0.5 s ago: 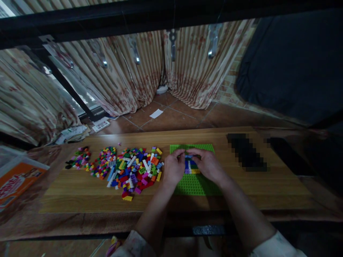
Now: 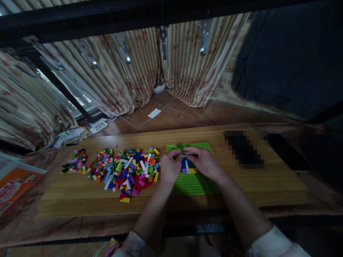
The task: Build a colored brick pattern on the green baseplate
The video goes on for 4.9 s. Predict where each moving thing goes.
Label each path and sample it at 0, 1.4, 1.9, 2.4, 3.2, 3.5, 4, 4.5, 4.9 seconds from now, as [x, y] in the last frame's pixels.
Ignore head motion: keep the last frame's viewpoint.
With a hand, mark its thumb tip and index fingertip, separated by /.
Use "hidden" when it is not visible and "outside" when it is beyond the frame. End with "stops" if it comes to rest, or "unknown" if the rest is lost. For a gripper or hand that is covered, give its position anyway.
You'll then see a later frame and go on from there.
long light blue brick: [109, 175] [109, 175] hidden hidden [184, 165] [186, 159] stops
left hand: [180, 156]/[183, 152] [174, 155]/[175, 148] [105, 173]/[109, 169] [110, 181]/[111, 179] [183, 165]/[186, 165] [174, 161]/[178, 156] [178, 158]/[181, 155] [183, 156]/[184, 156] [183, 156]/[184, 157]
right hand: [188, 156]/[182, 150] [193, 150]/[191, 149] [194, 154]/[193, 154] unknown

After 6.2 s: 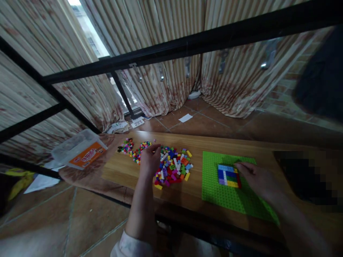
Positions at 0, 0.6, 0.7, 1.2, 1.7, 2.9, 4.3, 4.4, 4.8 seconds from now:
long white brick: [163, 157] [163, 157] [163, 157] [185, 163] [213, 171] [227, 169] [226, 173] stops
left hand: [160, 149]/[162, 146] [154, 160]/[155, 158] [158, 159]/[158, 156] [163, 157]/[164, 158] [208, 172]/[209, 172] [214, 175]/[219, 165] [215, 184]/[224, 172] [215, 184]/[224, 172] [183, 156]/[185, 152]
right hand: [236, 164]/[234, 167] [228, 164]/[227, 167] [227, 164]/[224, 166] [228, 164]/[226, 165] [224, 167]/[219, 164] [226, 173]/[225, 172] [224, 166]/[222, 167] [224, 167]/[222, 167] [232, 163]/[229, 165]

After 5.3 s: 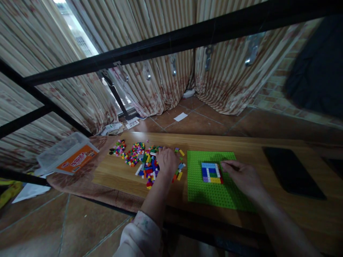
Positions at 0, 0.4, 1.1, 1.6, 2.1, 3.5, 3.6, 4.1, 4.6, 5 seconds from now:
short white brick: [178, 158] [183, 155] [201, 172] [183, 177] [182, 177] hidden hidden [184, 177] stops
narrow white brick: hidden hidden hidden hidden [169, 166] [220, 166] [233, 166] [223, 172] [220, 170] [220, 171]
left hand: [175, 153]/[173, 155] [184, 148]/[182, 156] [170, 156]/[172, 155] [165, 162]/[167, 160] [165, 167]/[168, 161] [200, 176]/[205, 171] [204, 177]/[208, 170] [211, 183]/[216, 172] [214, 187]/[217, 174] [214, 188]/[217, 173]
right hand: [222, 163]/[220, 165] [218, 162]/[215, 157] [202, 178]/[197, 170] [185, 183]/[179, 173] [185, 180]/[181, 176] [218, 172]/[215, 175] [228, 168]/[227, 170] [218, 164]/[218, 165] [221, 165]/[217, 165] [221, 166]/[218, 166]

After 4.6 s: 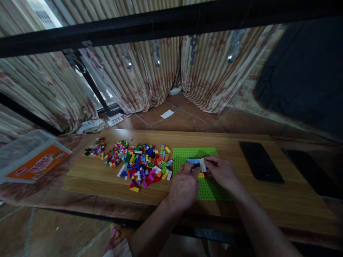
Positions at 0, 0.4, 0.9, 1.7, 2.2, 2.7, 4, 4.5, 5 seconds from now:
left hand: [198, 183]/[201, 169] [198, 183]/[201, 169] [199, 184]/[202, 169] [199, 184]/[204, 169] [193, 177]/[200, 167] [193, 177]/[198, 167] [184, 167]/[192, 154] [131, 143]/[130, 137] [115, 148]/[115, 142]
right hand: [205, 161]/[201, 161] [205, 162]/[202, 161] [203, 161]/[201, 161] [202, 161]/[201, 163] [202, 165]/[201, 163] [200, 169]/[201, 165] [210, 157]/[208, 161] [183, 170]/[180, 168] [168, 170]/[168, 164]

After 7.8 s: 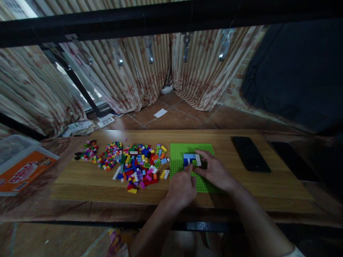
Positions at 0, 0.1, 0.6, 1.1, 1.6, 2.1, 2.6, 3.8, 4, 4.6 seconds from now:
orange brick: hidden hidden hidden hidden hidden hidden hidden [183, 165] [172, 172] [159, 182]
left hand: [194, 178]/[192, 166] [194, 178]/[192, 165] [194, 177]/[191, 163] [194, 176]/[191, 163] [195, 178]/[192, 163] [180, 169]/[180, 160] [154, 161]/[157, 160] [150, 156]/[156, 155] [142, 163]/[147, 159] [117, 165]/[120, 160]
right hand: [195, 168]/[194, 152] [195, 168]/[192, 152] [196, 164]/[193, 153] [196, 161]/[195, 151] [195, 159]/[195, 154] [195, 159]/[194, 154] [193, 166]/[187, 158] [184, 168]/[183, 165] [173, 174]/[172, 171] [163, 182]/[158, 176]

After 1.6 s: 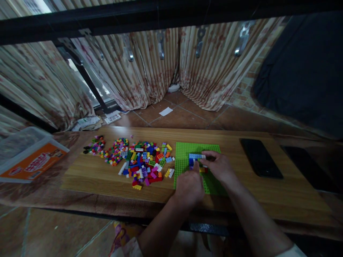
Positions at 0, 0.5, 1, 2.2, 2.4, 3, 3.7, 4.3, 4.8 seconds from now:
orange brick: hidden hidden hidden [189, 165] [176, 171] [163, 180] [163, 179] hidden hidden
long dark green brick: hidden hidden hidden hidden hidden hidden [129, 152] [194, 163] [194, 163]
left hand: [200, 178]/[197, 163] [185, 168]/[185, 159] [158, 158]/[161, 158] [155, 154]/[161, 153] [147, 160]/[152, 157] [122, 161]/[125, 155] [136, 152]/[138, 147] [190, 158]/[191, 168] [185, 162]/[188, 164]
right hand: [200, 159]/[200, 154] [200, 159]/[200, 154] [199, 166]/[193, 157] [189, 168]/[188, 165] [178, 173]/[177, 170] [167, 180]/[162, 174] [189, 161]/[184, 159] [195, 165]/[190, 161] [195, 164]/[192, 162]

